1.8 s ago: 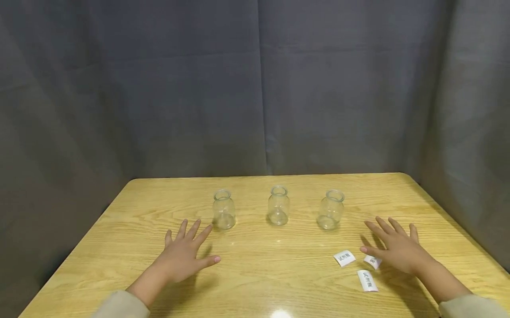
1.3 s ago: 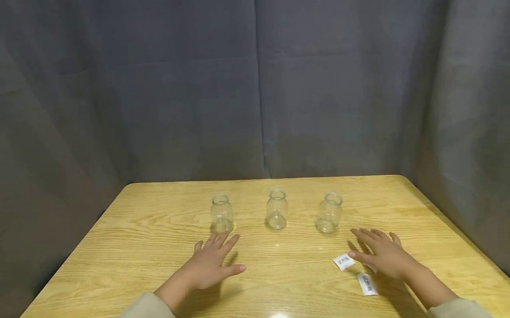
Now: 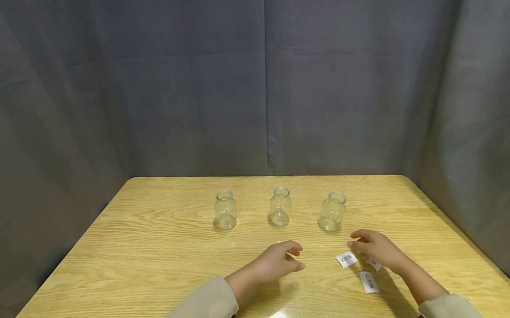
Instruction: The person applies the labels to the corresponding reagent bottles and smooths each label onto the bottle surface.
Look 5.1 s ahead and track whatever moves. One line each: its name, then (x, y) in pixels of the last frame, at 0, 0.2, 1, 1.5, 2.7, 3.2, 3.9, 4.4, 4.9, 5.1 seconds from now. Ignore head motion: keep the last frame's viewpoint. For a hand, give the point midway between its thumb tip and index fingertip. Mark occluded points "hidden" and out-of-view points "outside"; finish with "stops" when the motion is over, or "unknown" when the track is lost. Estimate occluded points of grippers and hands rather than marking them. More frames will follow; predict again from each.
white label with handwritten text: (346, 259) (346, 259) (346, 259) (345, 259) (334, 240) (328, 239) (319, 246) (313, 257) (312, 262) (312, 262)
left hand: (303, 252) (308, 252) (329, 256) (333, 254) (326, 236) (318, 231) (309, 241) (303, 251) stops
right hand: (344, 234) (344, 236) (348, 248) (347, 251) (337, 233) (328, 230) (318, 234) (312, 245) stops

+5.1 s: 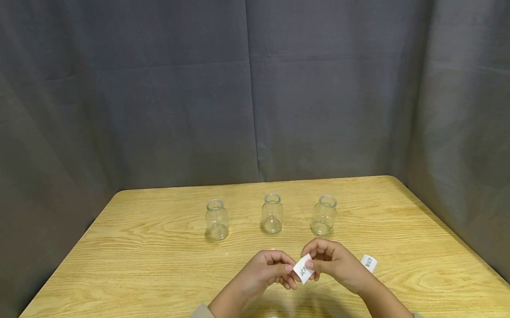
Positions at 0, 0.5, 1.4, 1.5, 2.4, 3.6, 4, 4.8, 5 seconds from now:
white label with handwritten text: (304, 269) (304, 269) (303, 269) (302, 269) (294, 254) (292, 263) (293, 264) (288, 270) (284, 259)
blank label backing paper: hidden hidden hidden hidden hidden hidden (289, 264) (276, 262) (272, 260)
left hand: (293, 262) (293, 264) (291, 263) (291, 262) (285, 249) (292, 256) (287, 254) (270, 253) (264, 253)
right hand: (303, 255) (302, 255) (301, 255) (301, 255) (301, 245) (289, 257) (289, 253) (286, 260) (283, 254)

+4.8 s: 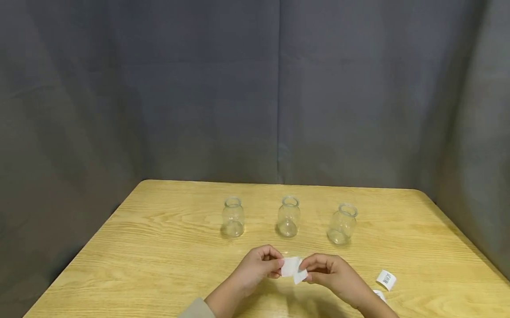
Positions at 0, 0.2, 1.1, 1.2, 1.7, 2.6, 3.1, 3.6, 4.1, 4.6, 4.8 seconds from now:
white label with handwritten text: (301, 276) (299, 264) (306, 263) (302, 264) (280, 262) (258, 249) (248, 244) (244, 239) (239, 235) (235, 229) (234, 227)
blank label backing paper: (290, 266) (287, 264) (270, 292) stops
left hand: (284, 256) (278, 256) (266, 272) (266, 268) (273, 252) (254, 242) (243, 237) (239, 232) (235, 230) (231, 224) (230, 223)
right hand: (300, 265) (298, 259) (304, 252) (300, 252) (281, 251) (262, 241) (253, 236) (249, 231) (246, 228) (242, 223) (241, 222)

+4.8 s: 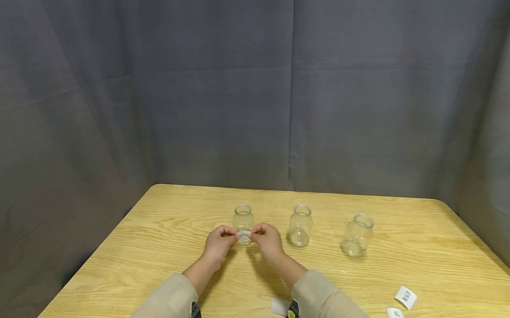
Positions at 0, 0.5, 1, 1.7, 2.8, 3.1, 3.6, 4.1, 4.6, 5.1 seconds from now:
left hand: (240, 231) (240, 229) (240, 228) (239, 227) (239, 221) (239, 222) (238, 221) (236, 221) (234, 230) (242, 237)
right hand: (251, 230) (251, 228) (251, 227) (252, 224) (249, 219) (249, 220) (249, 219) (250, 218) (255, 229) (266, 235)

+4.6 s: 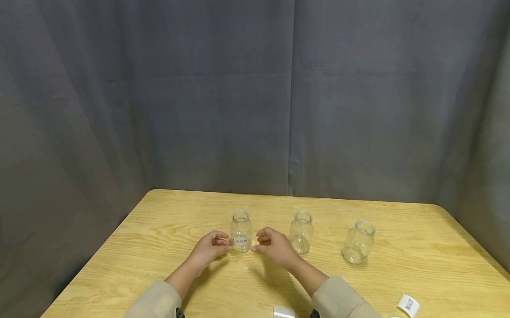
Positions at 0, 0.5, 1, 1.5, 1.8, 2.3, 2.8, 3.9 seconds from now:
left hand: (233, 237) (241, 244) (256, 248) (277, 254) (289, 258) (306, 263) (323, 268) (353, 291)
right hand: (255, 236) (266, 242) (278, 248) (295, 255) (308, 258) (334, 262) (357, 269) (398, 284)

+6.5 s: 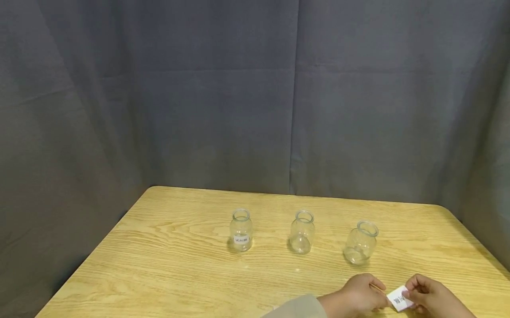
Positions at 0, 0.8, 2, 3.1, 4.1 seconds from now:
white label with handwritten text: (400, 299) (379, 271) (351, 257) (335, 254) (323, 256)
left hand: (381, 291) (367, 260) (337, 249) (319, 245) (311, 245)
right hand: (397, 286) (378, 260) (344, 254) (333, 249) (319, 251)

